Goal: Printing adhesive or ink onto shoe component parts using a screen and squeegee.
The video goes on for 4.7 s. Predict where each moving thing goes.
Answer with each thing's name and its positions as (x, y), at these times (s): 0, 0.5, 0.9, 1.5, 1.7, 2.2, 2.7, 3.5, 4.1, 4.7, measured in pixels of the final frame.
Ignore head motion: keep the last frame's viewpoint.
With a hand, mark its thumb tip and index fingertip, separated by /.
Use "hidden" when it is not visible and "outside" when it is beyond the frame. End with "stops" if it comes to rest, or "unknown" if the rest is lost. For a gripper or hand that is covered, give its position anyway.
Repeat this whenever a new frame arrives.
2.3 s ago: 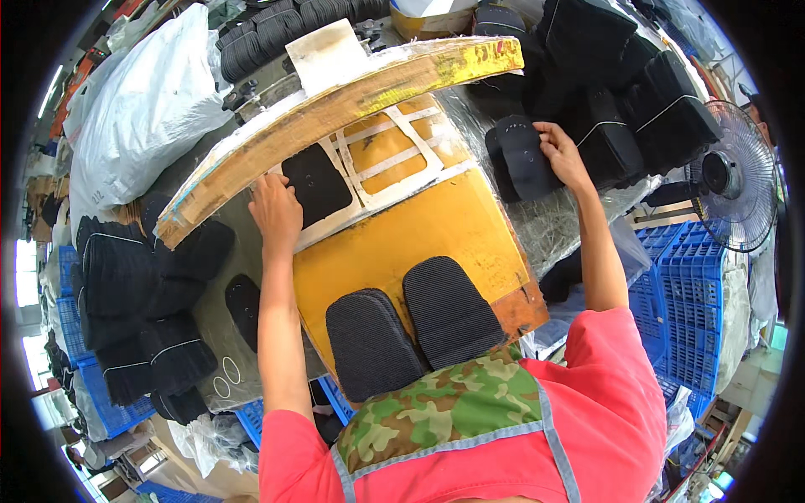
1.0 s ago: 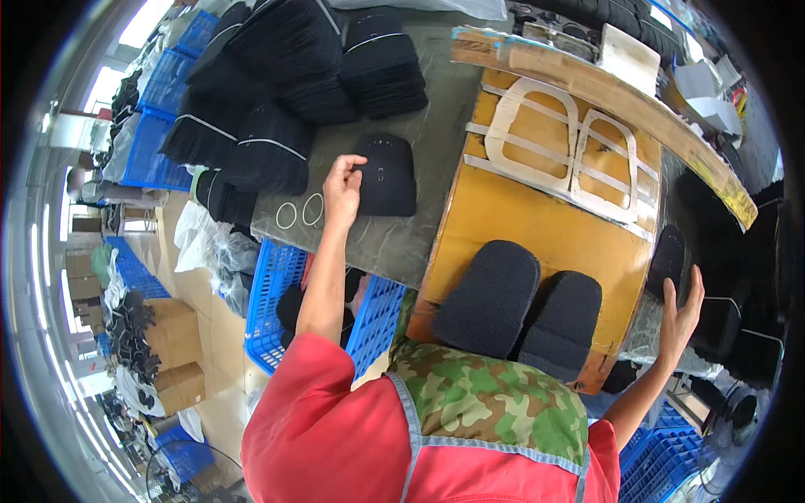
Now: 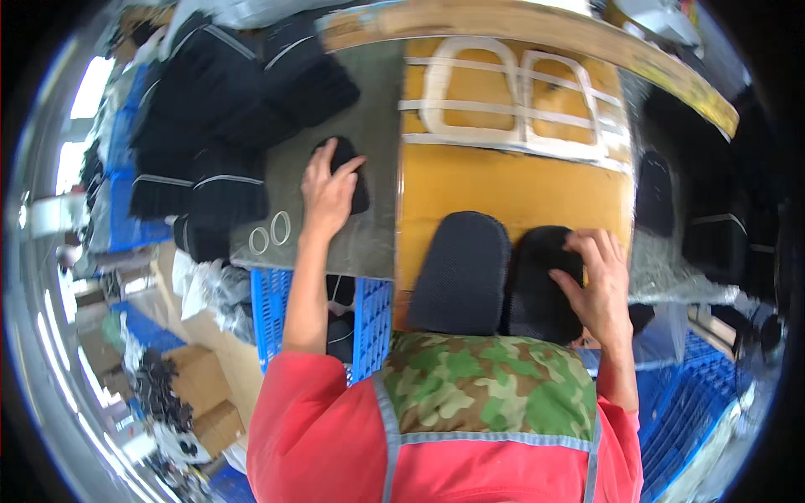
wooden screen printing frame: (541, 25) (541, 25) (541, 25) (541, 25) (541, 25) (541, 25) (541, 25) (541, 25) (541, 25) (566, 20)
black fabric shoe piece: (546, 283) (577, 162) (545, 112) (548, 105) (544, 103) (538, 99) (546, 107) (545, 103) (552, 104) (554, 102)
black fabric shoe piece: (460, 274) (460, 274) (460, 274) (466, 275) (468, 274) (467, 101) (483, 96) (479, 93) (488, 90) (486, 86)
left hand: (351, 177)/(359, 160) (346, 177)/(353, 154) (445, 271)/(462, 227) (448, 252)/(466, 243) (444, 234)/(459, 206) (451, 71)/(456, 52) (493, 88)/(477, 54) (491, 94)/(471, 57) (490, 93)/(482, 56) (301, 39)/(330, 7)
right hand: (560, 273)/(570, 246) (596, 133)/(593, 115) (537, 89)/(543, 59) (531, 102)/(539, 73) (523, 117)/(538, 73) (520, 115)/(538, 67) (531, 103)/(543, 69) (545, 97)/(553, 74) (544, 99)/(552, 72) (573, 91)/(575, 78)

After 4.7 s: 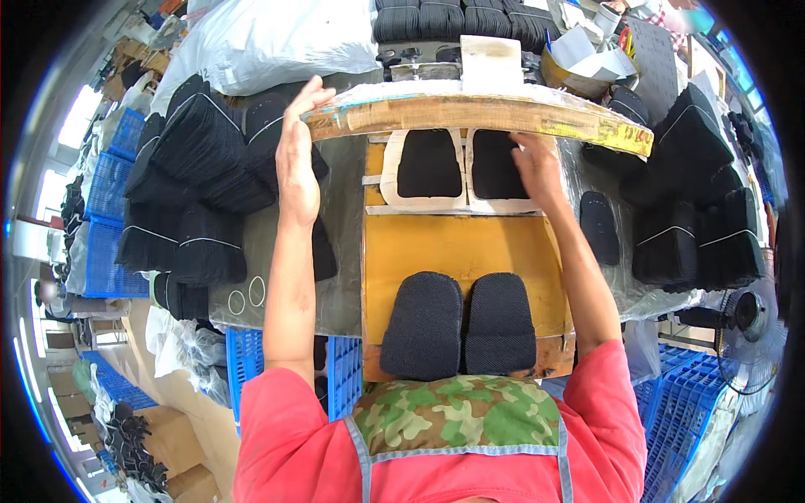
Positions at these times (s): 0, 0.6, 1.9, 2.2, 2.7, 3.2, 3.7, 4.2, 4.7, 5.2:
wooden screen printing frame: (481, 109) (459, 154) (446, 157) (477, 157) (485, 103) stops
wooden squeegee: (492, 64) (491, 94) (492, 188) (484, 94) (475, 66) stops
black fabric shoe piece: (499, 165) hidden hidden hidden (504, 169) (503, 172) (617, 203) (596, 228) (609, 229) (608, 229)
black fabric shoe piece: (429, 163) (429, 163) (429, 163) (429, 163) (429, 163) (435, 169) (434, 166) (347, 177) (291, 250) (310, 247)
left hand: (286, 126)/(308, 96) (380, 228)/(381, 227) (371, 229)/(374, 230) (373, 225)/(376, 221) (296, 127)/(308, 91) (409, 161)/(406, 146) (402, 157)/(400, 150) (315, 191)/(310, 173) (276, 257)/(273, 245) (307, 245)/(314, 227)
right hand: (515, 152)/(516, 140) (508, 99)/(505, 73) (517, 182)/(505, 167) (499, 80)/(493, 67) (540, 172)/(530, 164) (515, 157)/(514, 152) (624, 206)/(629, 185) (609, 226)/(614, 206) (614, 235)/(623, 218) (620, 231)/(631, 220)

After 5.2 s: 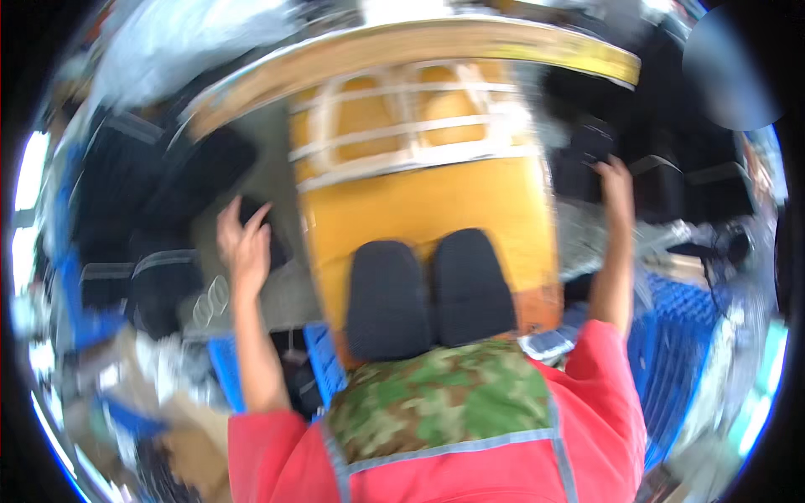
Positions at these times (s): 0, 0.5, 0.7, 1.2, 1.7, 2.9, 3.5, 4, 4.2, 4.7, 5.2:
black fabric shoe piece: (582, 163) (604, 177) (580, 163) stops
black fabric shoe piece: (472, 287) (472, 287) (472, 287) (472, 287) (476, 289) (436, 117) stops
black fabric shoe piece: (387, 301) (387, 301) (387, 301) (387, 301) (387, 301) (388, 302) (342, 269) (342, 159) (367, 132) (373, 126) (376, 123)
small stack of black shoe pieces: (581, 166) (607, 177) (581, 166) stops
left hand: (256, 234)/(259, 214) (251, 223)/(255, 213) (254, 220)/(259, 208) (252, 248)/(245, 218) (273, 271)/(263, 233) (371, 308)/(384, 298) (318, 271)/(296, 230) (318, 154)/(321, 124) (345, 115)/(342, 91) (385, 126)/(367, 91) (387, 112)/(379, 79)
right hand: (596, 165)/(606, 153) (605, 183)/(601, 172) (600, 174)/(600, 166) (577, 187)/(604, 156) (500, 277)/(494, 225) (435, 110)/(440, 78) (422, 130)/(435, 72) (412, 132)/(417, 81) (412, 136)/(413, 82) (420, 117)/(417, 83) (420, 116)/(417, 83)

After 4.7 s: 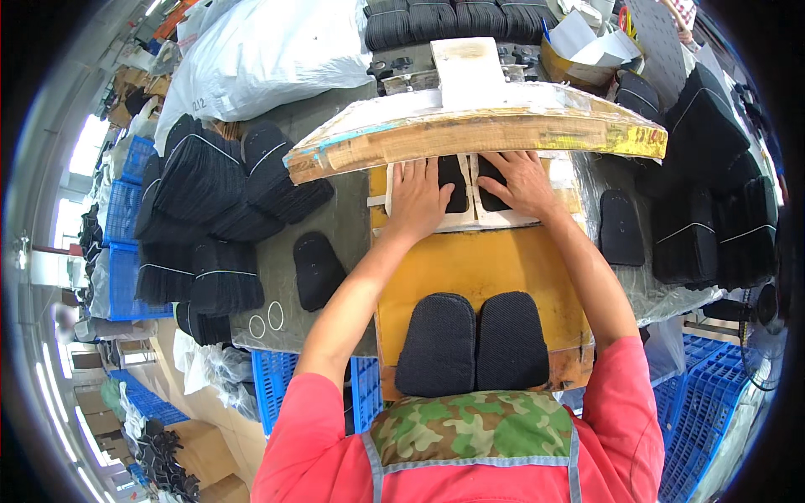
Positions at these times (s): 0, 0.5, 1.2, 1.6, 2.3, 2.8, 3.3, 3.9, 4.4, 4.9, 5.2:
wooden screen printing frame: (478, 126) (478, 126) (478, 126) (478, 126) (464, 173) (460, 173) (456, 173) (447, 173) (452, 171) (474, 115) (474, 115)
wooden squeegee: (468, 70) (468, 70) (468, 70) (468, 70) (468, 70) (490, 167) (491, 174) (444, 207) (454, 71) stops
left hand: (450, 185)/(435, 151) (452, 172)/(446, 140) (438, 173)/(434, 145) (427, 171)/(421, 146) (349, 232)/(366, 209) (383, 246)/(383, 240) (386, 245)/(385, 238) (385, 247)/(384, 239) (335, 223)/(348, 197) (347, 178)/(349, 161) (402, 174)/(398, 159)
right hand: (481, 180)/(480, 147) (481, 179)/(480, 147) (489, 177)/(501, 144) (504, 168)/(505, 147) (622, 135)/(618, 118) (520, 163)/(511, 156) (517, 173)/(514, 166) (474, 185)/(458, 182) (548, 49)/(528, 29) (529, 169)/(530, 157) (512, 167)/(517, 156)

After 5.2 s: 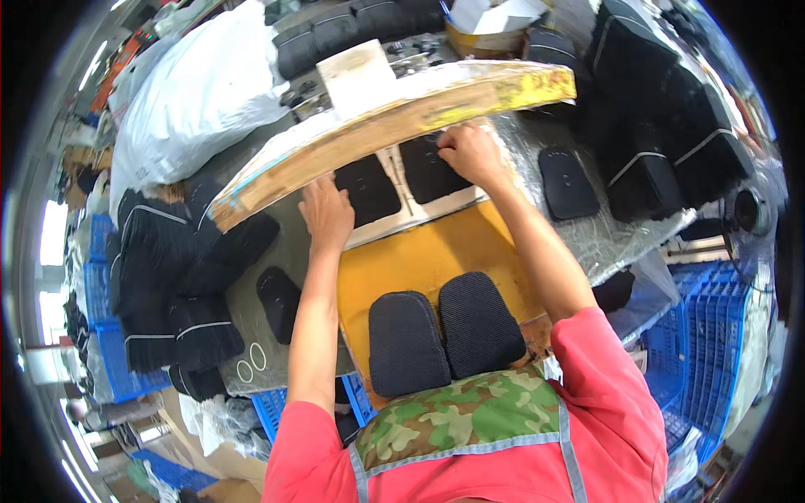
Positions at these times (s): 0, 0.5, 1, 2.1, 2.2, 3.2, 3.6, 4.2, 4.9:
black fabric shoe piece: (435, 167) (449, 152) (563, 182) stops
black fabric shoe piece: (367, 191) (370, 187) (354, 189) (277, 305) stops
black fabric shoe piece: (479, 323) (479, 323) (479, 323) (479, 323) (479, 323) (477, 290) (438, 172) (429, 165) (426, 164)
left hand: (338, 190)/(330, 177) (340, 190)/(336, 185) (318, 195)/(311, 184) (276, 313)/(270, 300) (275, 310)/(269, 297) (394, 343)/(393, 308) (401, 338)/(401, 305) (401, 336)/(397, 307) (394, 334)/(389, 307)
right hand: (443, 154)/(445, 141) (475, 137)/(477, 123) (582, 174)/(580, 152) (551, 219)/(554, 186) (533, 259)/(528, 216) (485, 246)/(483, 235) (428, 151)/(423, 127) (414, 160)/(413, 128) (410, 182)/(412, 134)

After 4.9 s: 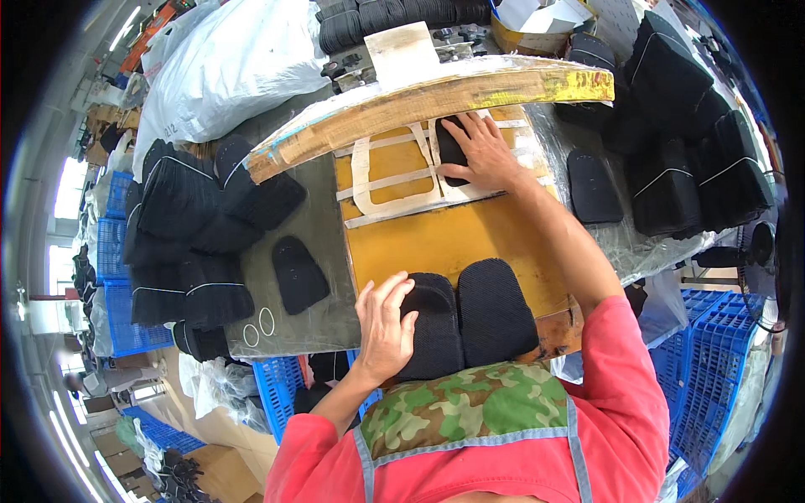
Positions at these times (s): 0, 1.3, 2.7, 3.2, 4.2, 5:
wooden screen printing frame: (425, 96) (425, 96) (425, 96) (425, 96) (425, 96) (398, 146)
black fabric shoe piece: (424, 324) (379, 256) (406, 166) (407, 166) (408, 171) hidden
black fabric shoe piece: hidden (420, 275) (425, 250) stops
left hand: (409, 313)/(409, 284) (362, 206)/(365, 199) (414, 163)/(412, 132) (415, 165)/(414, 136) (405, 163)/(402, 135) (289, 219)/(313, 189)
right hand: (441, 166)/(448, 121) (438, 172)/(439, 130) (444, 158)/(442, 128) (458, 148)/(452, 125) (462, 153)/(461, 127) (485, 237)/(472, 216)

